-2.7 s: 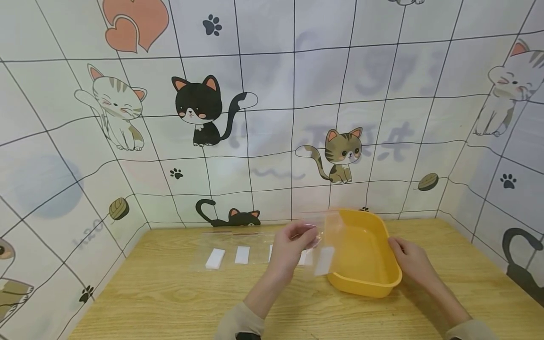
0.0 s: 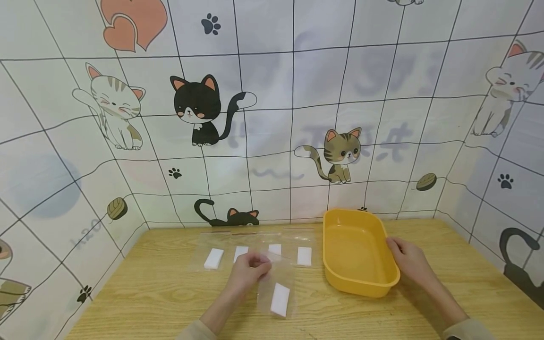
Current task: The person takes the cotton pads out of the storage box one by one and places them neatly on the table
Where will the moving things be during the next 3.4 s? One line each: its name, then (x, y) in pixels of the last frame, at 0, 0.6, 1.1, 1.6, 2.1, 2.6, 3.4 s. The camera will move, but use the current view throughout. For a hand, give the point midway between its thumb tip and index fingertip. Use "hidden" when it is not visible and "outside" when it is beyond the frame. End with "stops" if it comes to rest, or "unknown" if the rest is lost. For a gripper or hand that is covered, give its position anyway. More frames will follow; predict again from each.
clear plastic bag with white cotton pad: (278, 287) (273, 296) (269, 302) stops
left hand: (273, 265) (265, 276) (261, 284) (257, 287) (255, 284) (255, 282) (251, 274)

